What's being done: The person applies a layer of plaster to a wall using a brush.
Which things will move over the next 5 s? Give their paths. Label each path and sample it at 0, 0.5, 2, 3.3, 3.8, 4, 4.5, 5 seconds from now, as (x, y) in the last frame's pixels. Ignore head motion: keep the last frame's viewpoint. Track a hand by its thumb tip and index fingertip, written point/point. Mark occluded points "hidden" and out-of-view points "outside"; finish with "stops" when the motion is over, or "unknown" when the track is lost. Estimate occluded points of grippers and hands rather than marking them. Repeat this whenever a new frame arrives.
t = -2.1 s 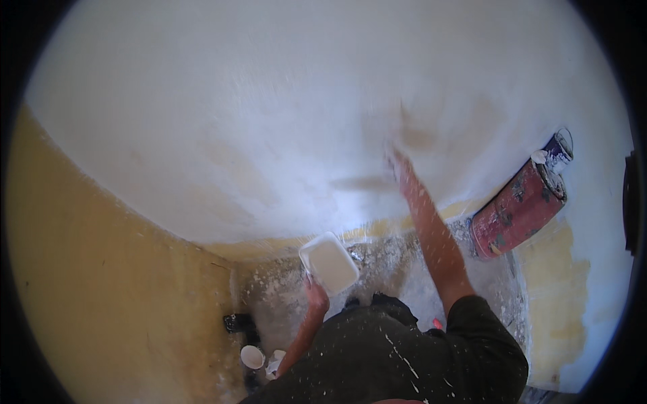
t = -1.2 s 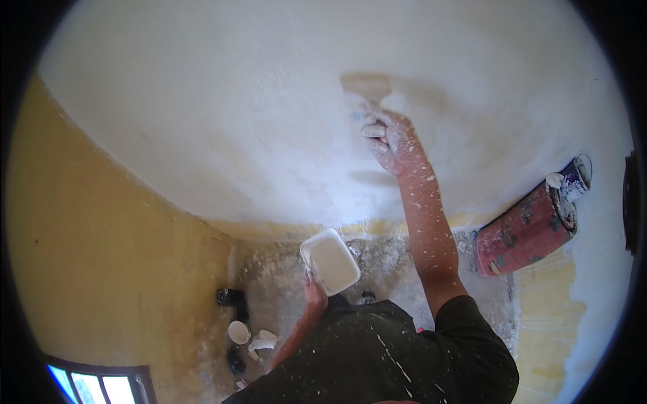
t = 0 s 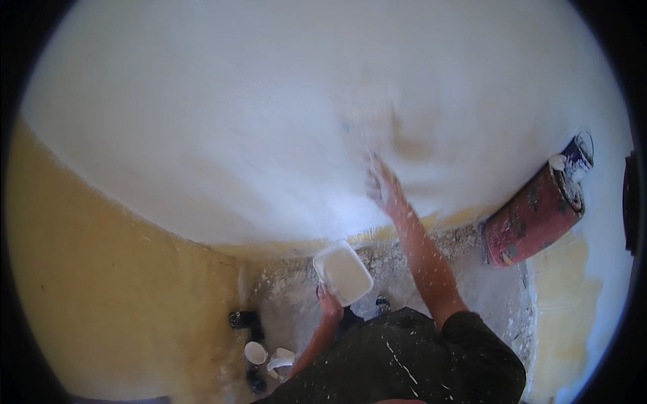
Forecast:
wide plaster-covered brush: (370, 136) (370, 155) (416, 210) (437, 58) (407, 239) (421, 151) (403, 192) (403, 39)
left hand: (326, 286)/(321, 277) (325, 288)/(324, 278) (330, 287)/(332, 280) (332, 280)/(335, 272) stops
right hand: (377, 163)/(366, 160) (371, 171)/(366, 171) (417, 221)/(413, 221) (459, 92)/(443, 95) (405, 223)/(400, 227) (429, 168)/(420, 164) (406, 209)/(400, 214) (423, 91)/(404, 93)

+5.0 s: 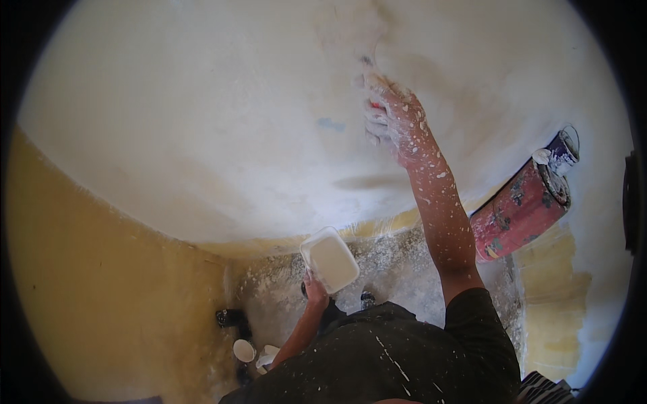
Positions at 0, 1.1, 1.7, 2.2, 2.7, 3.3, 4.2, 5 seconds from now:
wide plaster-covered brush: (358, 42) (330, 108) (300, 86) (354, 210) (343, 52) (350, 155) (324, 129) (315, 175)
white rectangular plaster tub: (330, 261) (322, 257) (324, 260) (320, 265) (322, 261) (325, 265) (324, 263) (301, 251)
left hand: (310, 272)/(314, 264) (304, 269)/(307, 261) (304, 273)/(306, 265) (301, 277)/(302, 270) (303, 273)/(304, 266) (305, 275)/(308, 267) (305, 275)/(307, 267) (278, 264)/(280, 254)
right hand: (375, 89)/(361, 93) (335, 140)/(329, 144) (309, 129)/(300, 133) (349, 221)/(349, 228) (360, 104)/(346, 112) (349, 168)/(346, 175) (333, 160)/(330, 165) (315, 185)/(314, 194)

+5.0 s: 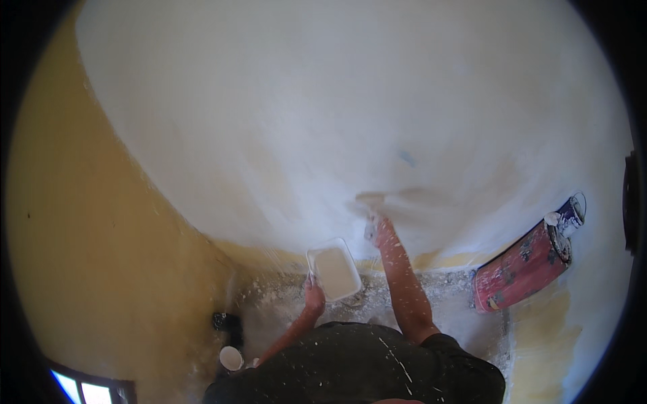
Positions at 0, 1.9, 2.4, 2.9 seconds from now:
wide plaster-covered brush: (372, 203) (332, 113) (332, 282) (343, 221)
white rectangular plaster tub: (335, 271) (291, 287) stops
left hand: (311, 279)/(312, 270) (273, 297)/(274, 288) stops
right hand: (370, 211)/(367, 219) (330, 161)/(327, 155) (328, 278)/(323, 281) (341, 238)/(340, 232)

